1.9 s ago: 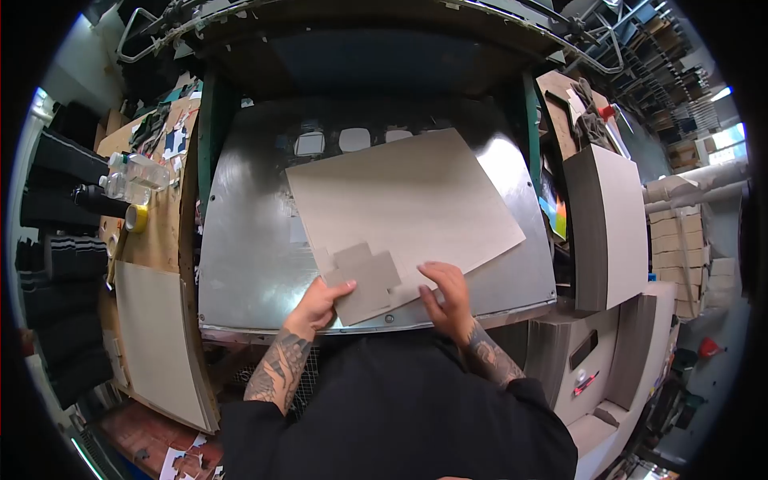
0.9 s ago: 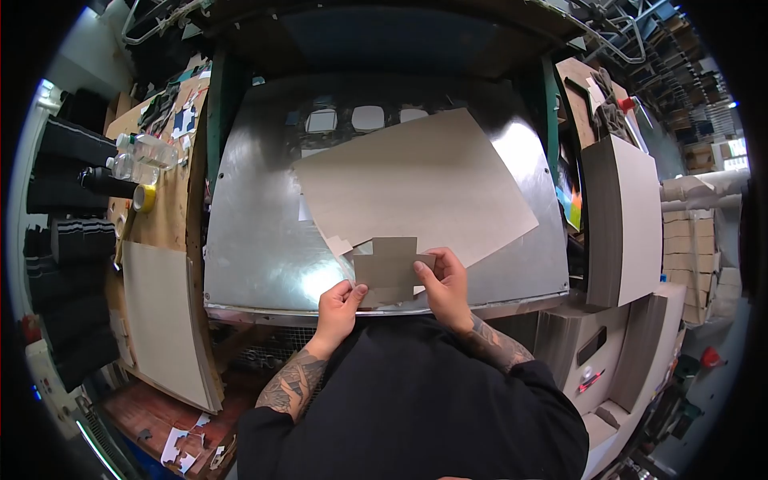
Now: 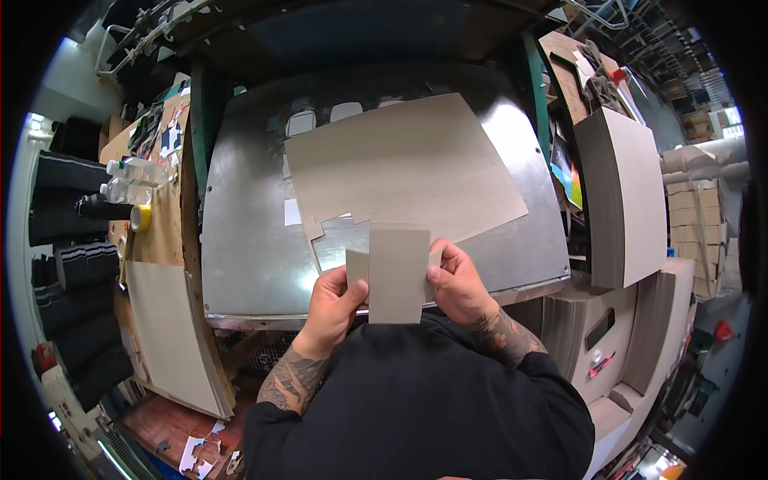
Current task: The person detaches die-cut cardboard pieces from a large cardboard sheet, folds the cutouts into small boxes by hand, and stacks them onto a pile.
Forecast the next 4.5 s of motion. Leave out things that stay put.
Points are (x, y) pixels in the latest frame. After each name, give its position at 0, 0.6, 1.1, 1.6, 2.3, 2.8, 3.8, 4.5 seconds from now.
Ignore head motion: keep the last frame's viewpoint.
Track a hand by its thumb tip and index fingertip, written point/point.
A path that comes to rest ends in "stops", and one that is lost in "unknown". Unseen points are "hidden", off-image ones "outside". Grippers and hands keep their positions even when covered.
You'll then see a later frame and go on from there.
large die-cut cardboard sheet: (400, 180) (400, 180) (400, 180) (400, 180) (400, 180) (400, 180) (386, 208) (389, 206)
small cardboard box cutout: (397, 274) (393, 297) (375, 292) (388, 310) (338, 350) (272, 342) hidden hidden
left hand: (365, 282)/(377, 268) (397, 346)/(357, 275) (377, 326)/(347, 265) (359, 315)/(330, 320) (318, 362)/(303, 371) (252, 344)/(236, 347) (350, 279)/(335, 259) (360, 262)/(351, 260)
right hand: (431, 269)/(427, 257) (431, 308)/(417, 253) (407, 284)/(385, 281) (427, 303)/(444, 304) (375, 348)/(382, 354) (330, 315)/(320, 305) (406, 252)/(410, 229) (394, 268)/(405, 223)

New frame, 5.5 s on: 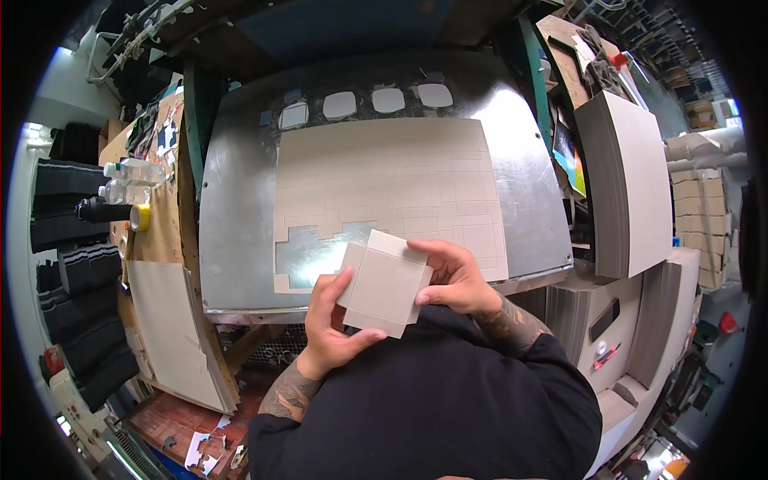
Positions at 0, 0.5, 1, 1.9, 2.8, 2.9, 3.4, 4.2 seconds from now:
small cardboard box cutout: (384, 286) (378, 282) (381, 322) (356, 348) (346, 337) (345, 335) (215, 276) hidden
left hand: (383, 330)/(350, 269) (374, 314)/(341, 266) (350, 327)/(341, 333) (332, 354)/(318, 363) (328, 343)/(306, 356) (328, 342)/(304, 354) (214, 297)/(208, 299) (385, 271)/(370, 246)
right hand: (418, 300)/(404, 240) (409, 267)/(396, 263) (417, 316)/(424, 320) (391, 354)/(398, 352) (380, 328)/(392, 335) (378, 326)/(390, 332) (390, 258)/(383, 229) (429, 243)/(434, 217)

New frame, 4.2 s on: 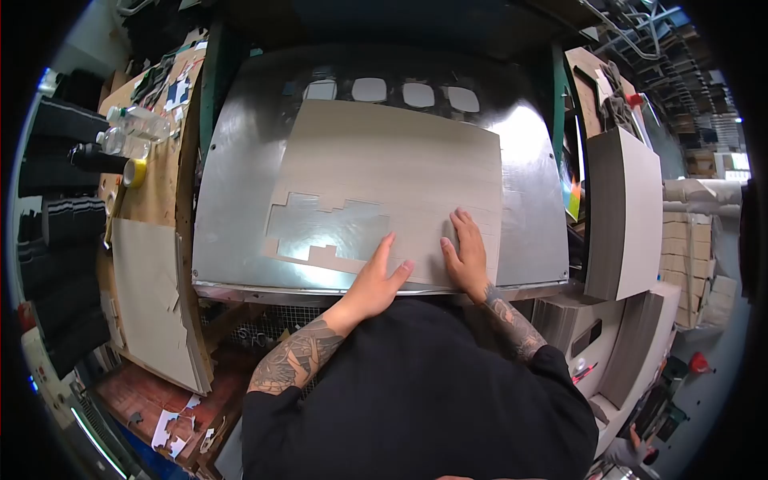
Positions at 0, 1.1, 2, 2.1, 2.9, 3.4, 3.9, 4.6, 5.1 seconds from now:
large die-cut cardboard sheet: (390, 190) (389, 185) (389, 185) (389, 185) (389, 185) (389, 185) (389, 185) (389, 195) (338, 212)
small cardboard box cutout: hidden (435, 241) (445, 278) (438, 287) (427, 294) (342, 325) (181, 329) hidden hidden
left hand: (405, 262)/(389, 235) (413, 243)/(412, 245) (432, 313)/(431, 260) (429, 309)/(431, 271) (395, 292)/(382, 291) (318, 322)/(303, 329) (173, 336)/(165, 349) (397, 228)/(398, 186) (325, 259)/(314, 218)
right hand: (445, 241)/(454, 216) (459, 262)/(459, 227) (475, 283)/(454, 240) (475, 271)/(444, 258) (459, 295)/(470, 294) (380, 314)/(376, 316) (447, 225)/(455, 199) (495, 252)/(490, 246) (424, 255)/(422, 238)

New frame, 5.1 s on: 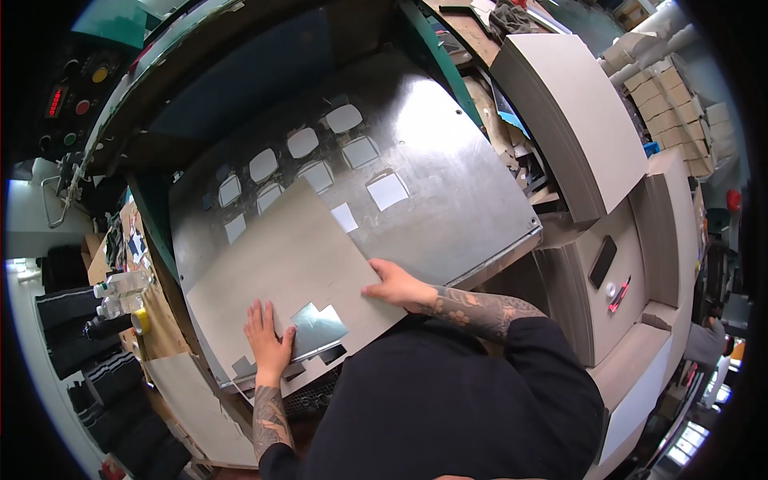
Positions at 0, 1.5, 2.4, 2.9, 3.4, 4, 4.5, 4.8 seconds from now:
small cardboard box cutout: hidden (339, 338) (332, 342) (326, 326) (343, 356) (349, 356) (345, 362) (320, 369)
left hand: (293, 329)/(268, 302) (317, 345)/(332, 322) (352, 363)/(308, 334) (312, 338)/(303, 338) (335, 366)/(311, 374) (339, 369)/(315, 377) (328, 379)/(314, 388) (313, 377)/(295, 389)
right hand: (362, 291)/(358, 274) (364, 325)/(334, 296) (362, 339)/(342, 330) (361, 307)/(355, 311) (371, 346)/(378, 347) (373, 354)/(380, 353) (375, 358)/(383, 356) (357, 358)/(361, 353)

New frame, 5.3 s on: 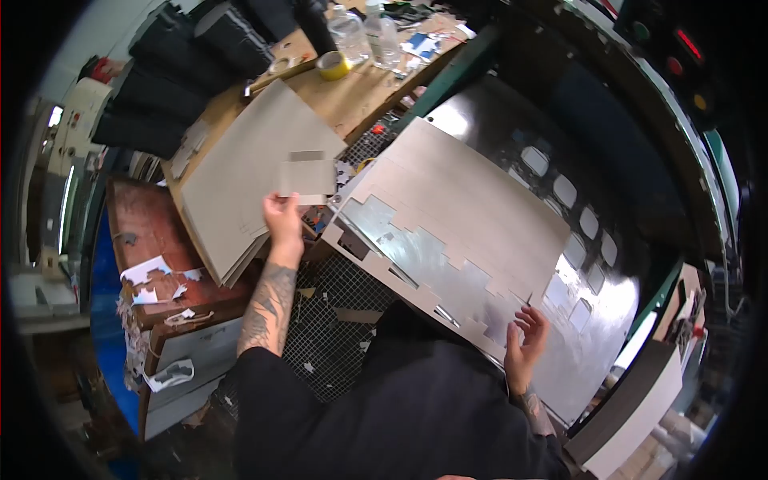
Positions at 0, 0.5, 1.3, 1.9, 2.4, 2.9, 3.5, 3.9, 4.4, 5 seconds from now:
small cardboard box cutout: hidden hidden (535, 288) (535, 293) (547, 329) (543, 352) (512, 358) (515, 331) (497, 357) (462, 350)
left hand: (293, 194)/(282, 191) (453, 238)/(462, 208) (501, 304)/(526, 260) (526, 305)/(533, 260) (532, 322)/(534, 312) (514, 382)/(538, 323) (510, 382)/(519, 331) (495, 331)/(505, 306) (469, 349)/(466, 349) (435, 348)/(428, 349)
right hand: (510, 325)/(528, 308) (572, 312)/(569, 307) (552, 291)/(547, 292) (551, 296)/(548, 288) (558, 350)/(558, 339) (547, 377)/(564, 333) (515, 381)/(493, 354) (532, 346)/(552, 337) (519, 370)/(528, 375) (487, 365)/(496, 372)

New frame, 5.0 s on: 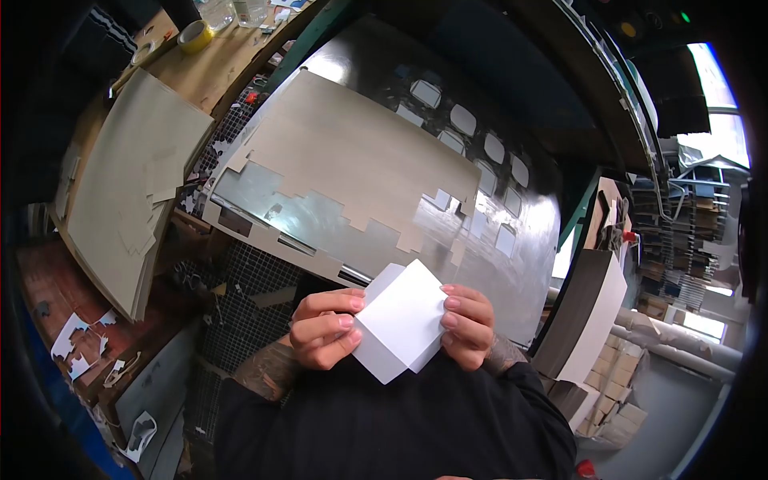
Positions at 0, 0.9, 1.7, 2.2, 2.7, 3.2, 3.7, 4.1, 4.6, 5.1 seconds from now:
small cardboard box cutout: (400, 320) (408, 304) (137, 212) hidden hidden hidden hidden hidden hidden hidden
small cardboard box cutout: hidden hidden hidden hidden (419, 211) (439, 227) (479, 289) (488, 292) (464, 295) (467, 318)
left hand: (367, 326)/(361, 334) (379, 309)/(375, 313) (136, 204)/(115, 211) (369, 216)/(375, 164) (378, 244)/(387, 183) (426, 234)/(415, 223) (464, 288)/(464, 286) (481, 331)/(473, 262) (460, 323)/(468, 267) (430, 311)/(440, 319)
right hand: (434, 328)/(447, 334) (435, 318)/(452, 317) (454, 226)/(457, 214) (447, 208)/(438, 205) (430, 219)/(423, 215) (526, 235)/(528, 231) (504, 294)/(486, 281) (499, 315)/(504, 257) (485, 285)/(459, 281) (486, 321)/(501, 325)

